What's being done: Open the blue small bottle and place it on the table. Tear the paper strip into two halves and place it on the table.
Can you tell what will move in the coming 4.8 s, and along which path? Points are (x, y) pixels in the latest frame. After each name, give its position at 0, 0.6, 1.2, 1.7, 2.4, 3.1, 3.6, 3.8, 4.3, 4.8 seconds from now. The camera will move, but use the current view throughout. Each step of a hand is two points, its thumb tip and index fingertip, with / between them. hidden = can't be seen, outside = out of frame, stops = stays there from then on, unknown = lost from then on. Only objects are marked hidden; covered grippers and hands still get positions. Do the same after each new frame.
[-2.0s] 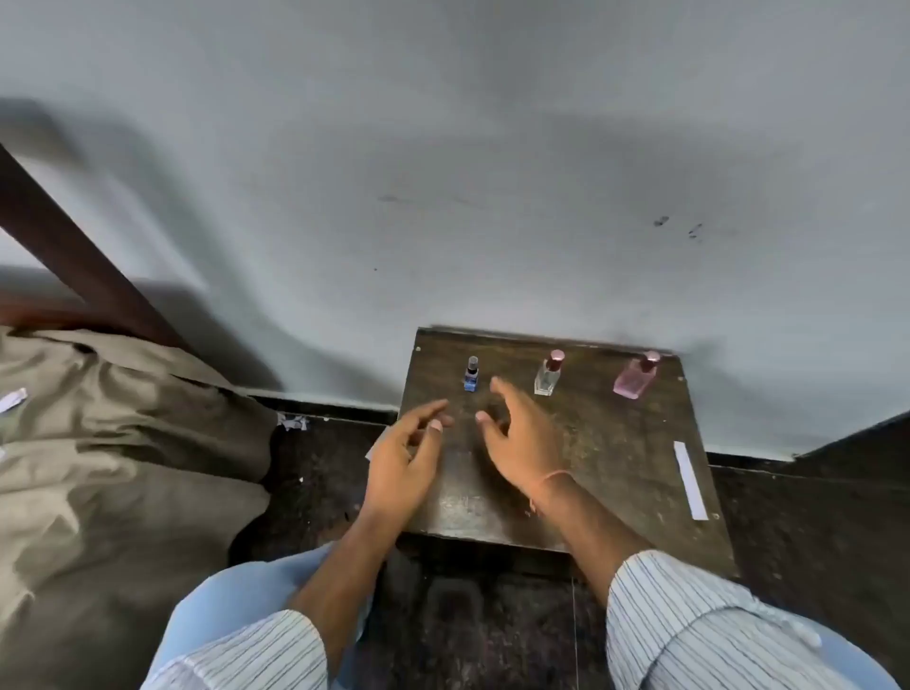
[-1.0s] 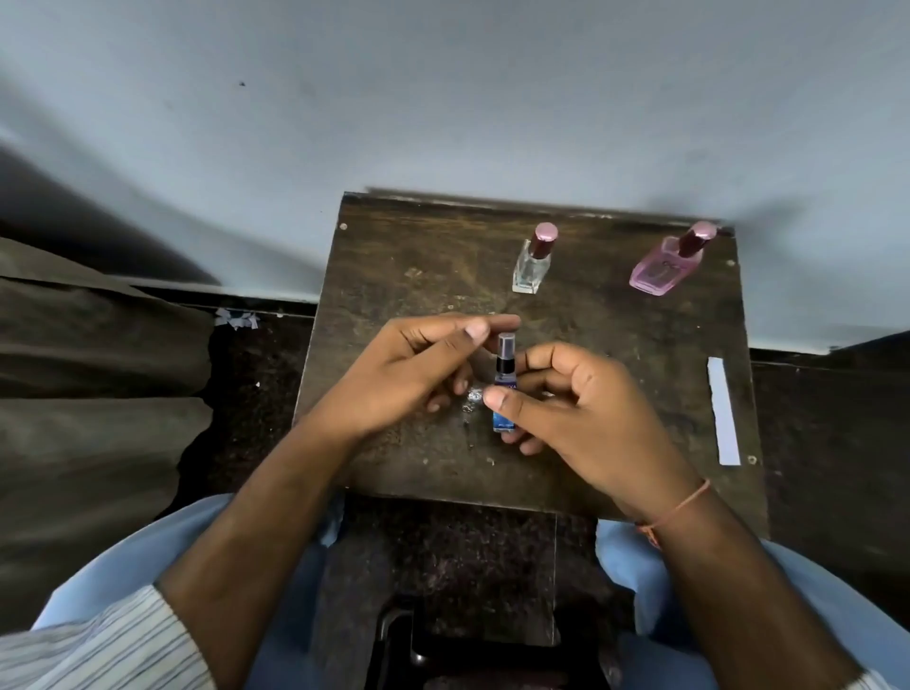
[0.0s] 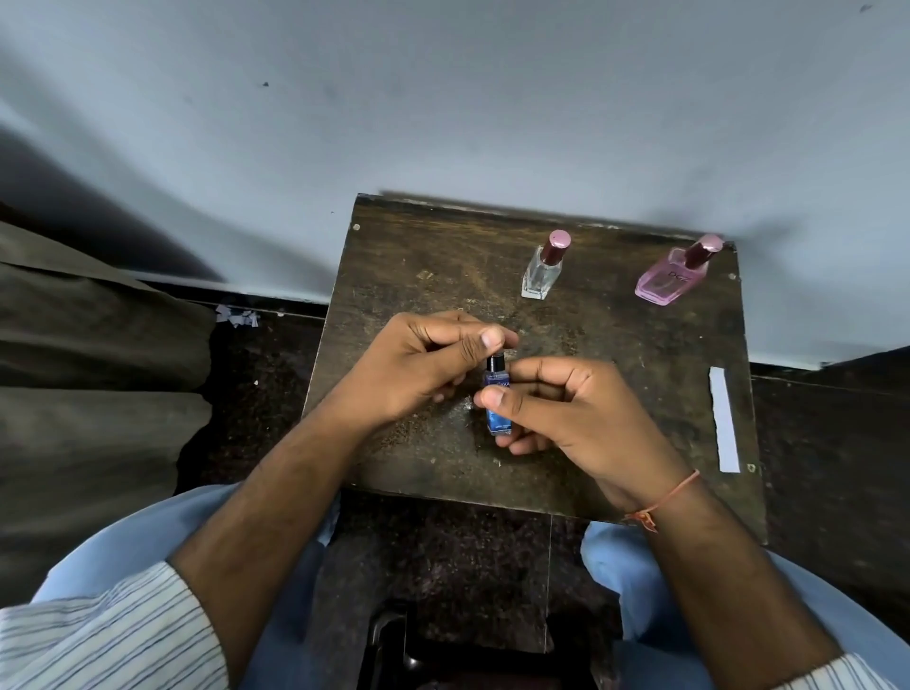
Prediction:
small blue spray bottle: (498, 394) (515, 393) (533, 367) (523, 375) stops
small clear plastic cap: (498, 349) (511, 345) (449, 307) (453, 342) (462, 354) (455, 354) (435, 343) stops
stack of white paper strips: (724, 420) (724, 420) (724, 420) (724, 420) (724, 420) (746, 412) (751, 398) (718, 388) (589, 373) (494, 374)
left hand: (490, 334)/(513, 340) (503, 332)/(517, 334) (454, 314)/(449, 295) (458, 349)/(462, 330) (473, 370)/(464, 322) (460, 366)/(469, 344) (439, 357)/(449, 334) (438, 365)/(448, 334) (449, 295)/(454, 289) (473, 397)/(495, 388)
right hand: (493, 400)/(489, 383) (506, 395)/(507, 373) (526, 387)/(534, 360) (517, 390)/(523, 359) (694, 394)/(727, 369) (724, 412)/(748, 381) (738, 395)/(747, 372) (717, 386)/(715, 357) (605, 373)/(595, 338) (501, 376)/(508, 332)

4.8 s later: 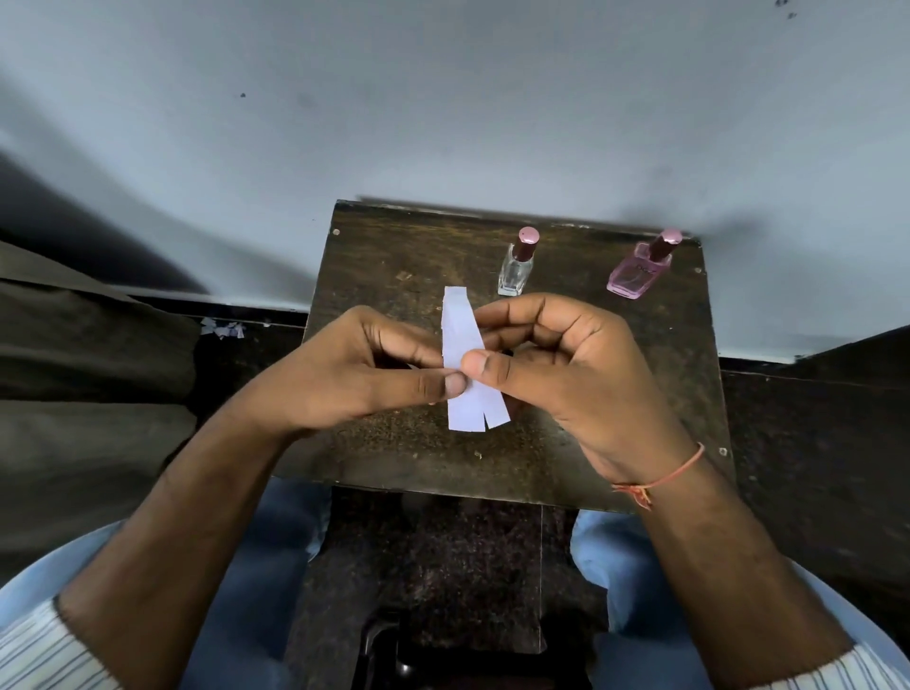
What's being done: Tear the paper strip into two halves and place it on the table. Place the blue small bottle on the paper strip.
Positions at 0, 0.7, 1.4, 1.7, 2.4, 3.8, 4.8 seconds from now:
stack of white paper strips: (466, 361) (480, 358) (497, 364) (489, 363) (503, 370) (661, 365) (664, 377)
white paper strip: hidden hidden hidden hidden hidden (449, 295) (433, 314)
left hand: (448, 386)/(469, 377) (467, 379)/(454, 370) (466, 337)/(476, 303) (466, 335)/(472, 318) (462, 311)/(471, 294) (444, 286)/(445, 261) (428, 309)/(432, 285)
right hand: (473, 363)/(479, 321) (491, 355)/(485, 319) (499, 358)/(479, 337) (496, 318)/(472, 336) (504, 321)/(482, 334) (657, 339)/(655, 332) (499, 383)/(501, 352)

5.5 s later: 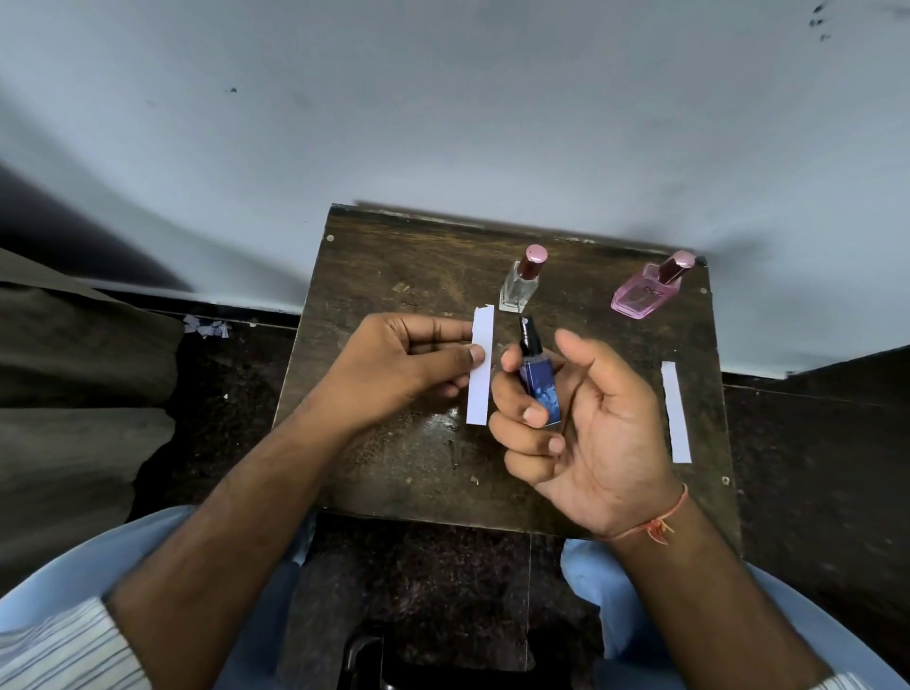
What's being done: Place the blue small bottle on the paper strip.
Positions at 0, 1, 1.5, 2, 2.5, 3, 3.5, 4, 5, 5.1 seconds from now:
small blue spray bottle: (539, 381) hidden hidden hidden (548, 393) (546, 391) (543, 392) (572, 354) (553, 385) (553, 386)
white paper strip: (481, 364) (502, 378) (499, 379) (501, 382) (501, 382) (501, 382) (501, 381) (491, 373) (420, 353) (415, 352)
left hand: (473, 357)/(482, 337) (493, 376)/(507, 343) (491, 377)/(504, 346) (495, 378)/(508, 341) (494, 378)/(507, 334) (494, 379)/(507, 332) (494, 379)/(506, 334) (484, 372)/(496, 325) (414, 352)/(421, 307) (409, 350)/(416, 306)
right hand: (552, 335)/(506, 372) (535, 331)/(553, 399) (532, 331)/(553, 400) (531, 341)/(548, 407) (533, 346)/(537, 403) (532, 340)/(545, 407) (528, 342)/(539, 411) (544, 360)/(552, 352) (540, 407)/(546, 352) (539, 419)/(548, 332)

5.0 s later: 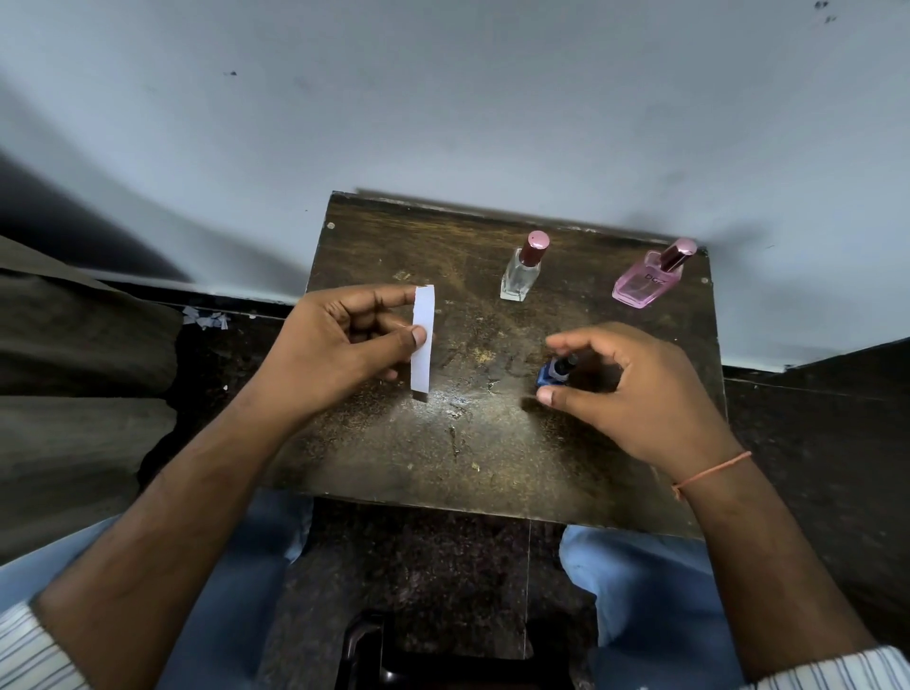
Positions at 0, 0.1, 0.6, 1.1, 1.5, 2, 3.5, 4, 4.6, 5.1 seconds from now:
small blue spray bottle: (555, 373) (555, 373) (555, 373) (555, 373) (555, 373) (555, 373) (552, 372) (554, 371) (453, 316) (414, 313)
small clear plastic cap: hidden hidden (408, 346) (408, 346) (421, 356) (630, 291) (568, 358) (571, 358) (463, 299) (419, 294)
white paper strip: (422, 339) (417, 338) (374, 333) (367, 338) (394, 354) (398, 359) (408, 367) stops
left hand: (416, 338)/(423, 293) (411, 336)/(418, 292) (369, 328)/(374, 286) (367, 334)/(369, 288) (388, 350)/(397, 296) (397, 359)/(410, 298) (408, 363)/(416, 299) (407, 362)/(407, 294) (404, 360)/(384, 282) (406, 364)/(380, 272)
right hand: (541, 394)/(548, 339) (541, 405)/(550, 319) (455, 345)/(447, 321) (413, 361)/(425, 332) (434, 360)/(431, 350) (631, 305)/(635, 276) (571, 373)/(569, 346) (556, 394)/(556, 345) (459, 328)/(459, 309) (423, 321)/(423, 302)

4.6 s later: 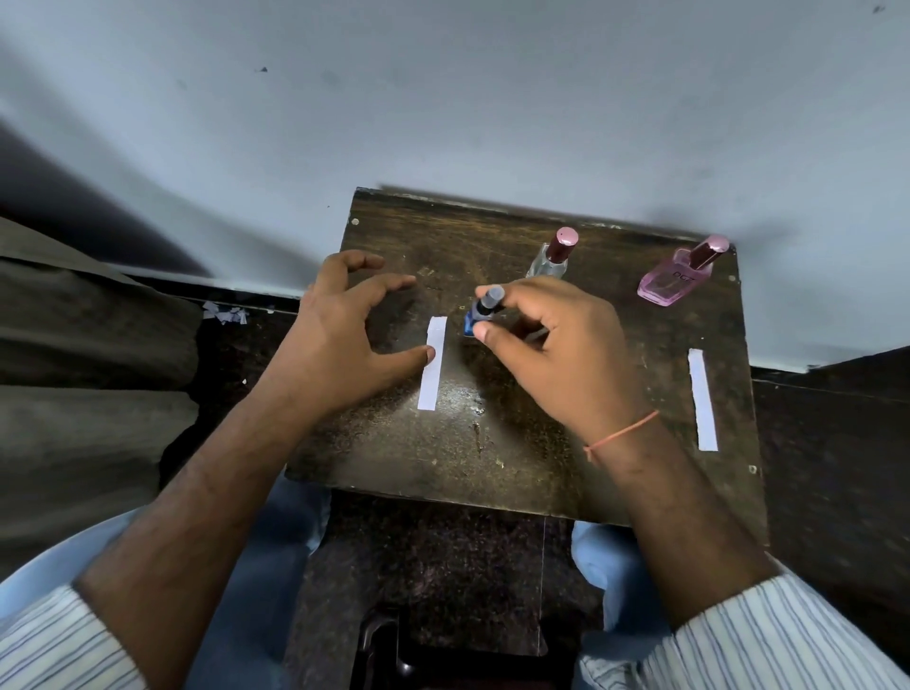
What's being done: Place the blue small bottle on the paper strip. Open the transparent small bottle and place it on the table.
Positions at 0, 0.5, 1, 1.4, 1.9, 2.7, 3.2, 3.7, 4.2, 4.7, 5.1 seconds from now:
small blue spray bottle: (479, 313) (441, 310) stops
small clear plastic cap: (492, 296) (448, 290) (442, 299) stops
stack of white paper strips: (702, 400) (702, 400) (702, 400) (702, 400) (702, 400) (702, 400) (702, 400) (702, 400) (702, 400) (702, 400) (736, 399)
small transparent glass bottle: (546, 266) (546, 266) (546, 266) (546, 266) (546, 266) (541, 280) (546, 323) (553, 351) (545, 321) (555, 317) (555, 317)
shiny pink bottle cap: (563, 243) (563, 243) (563, 243) (563, 243) (563, 243) (558, 252) (563, 296) (571, 333) (533, 454) stops
left hand: (430, 356)/(409, 278) (432, 360)/(406, 268) (425, 360)/(401, 269) (429, 362)/(405, 271) (421, 284)/(414, 253) (538, 414)/(520, 436) (565, 352)/(552, 261) (572, 349)/(573, 311) (538, 464)/(549, 433) (574, 453)/(565, 399) (605, 414)/(599, 387)
right hand: (486, 325)/(486, 305) (450, 317)/(449, 298) (445, 324)/(443, 303) (447, 328)/(450, 291) (504, 333)/(509, 303) (544, 288)/(557, 260) (553, 332)/(562, 296) (564, 345)/(569, 303) (546, 335)/(552, 293) (601, 349)/(614, 312) (695, 407)/(740, 369)

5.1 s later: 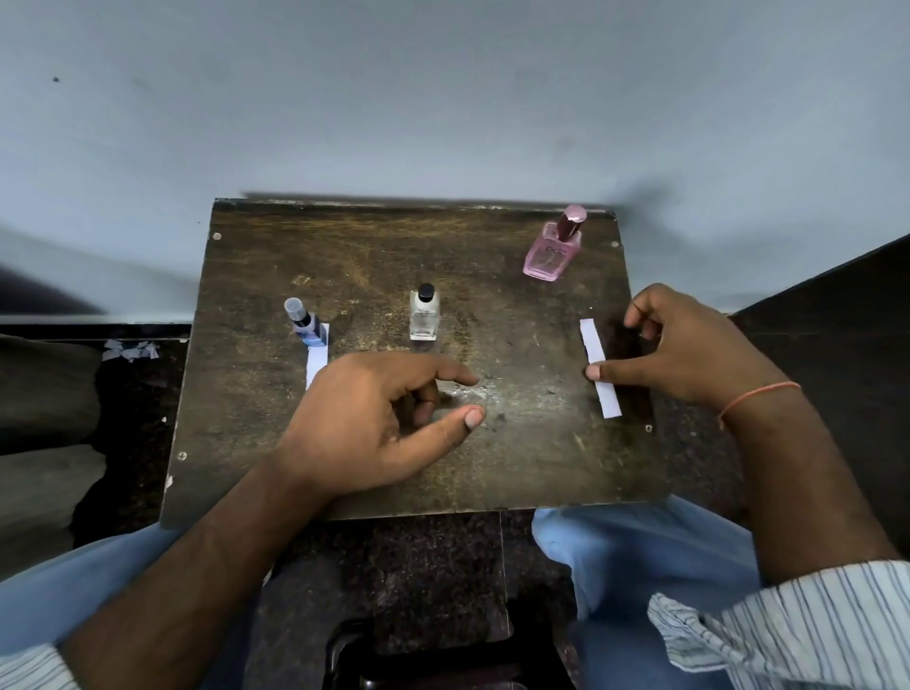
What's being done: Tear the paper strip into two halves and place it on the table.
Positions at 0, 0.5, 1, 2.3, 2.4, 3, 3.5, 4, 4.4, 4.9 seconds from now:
stack of white paper strips: (600, 368) (643, 328) (479, 351) (452, 367) (448, 373) (434, 399) (437, 405) (423, 408) (451, 401) (570, 382)
white paper strip: hidden hidden hidden (443, 387) (452, 388) (443, 392) (436, 396) (438, 406) (437, 394) (444, 383)
left hand: (473, 405)/(474, 376) (475, 385)/(476, 369) (464, 382)/(475, 369) (436, 372)/(449, 335) (433, 365)/(449, 338) (431, 363)/(441, 352) (430, 362)/(446, 347) (431, 363)/(445, 352) (425, 360)/(433, 352) (424, 354)/(433, 342)
right hand: (587, 378)/(626, 333) (635, 330)/(649, 293) (486, 356)/(483, 285) (470, 369)/(450, 293) (461, 379)/(443, 302) (447, 355)/(437, 290) (452, 354)/(438, 286) (454, 355)/(442, 286) (502, 362)/(490, 291) (577, 348)/(583, 331)

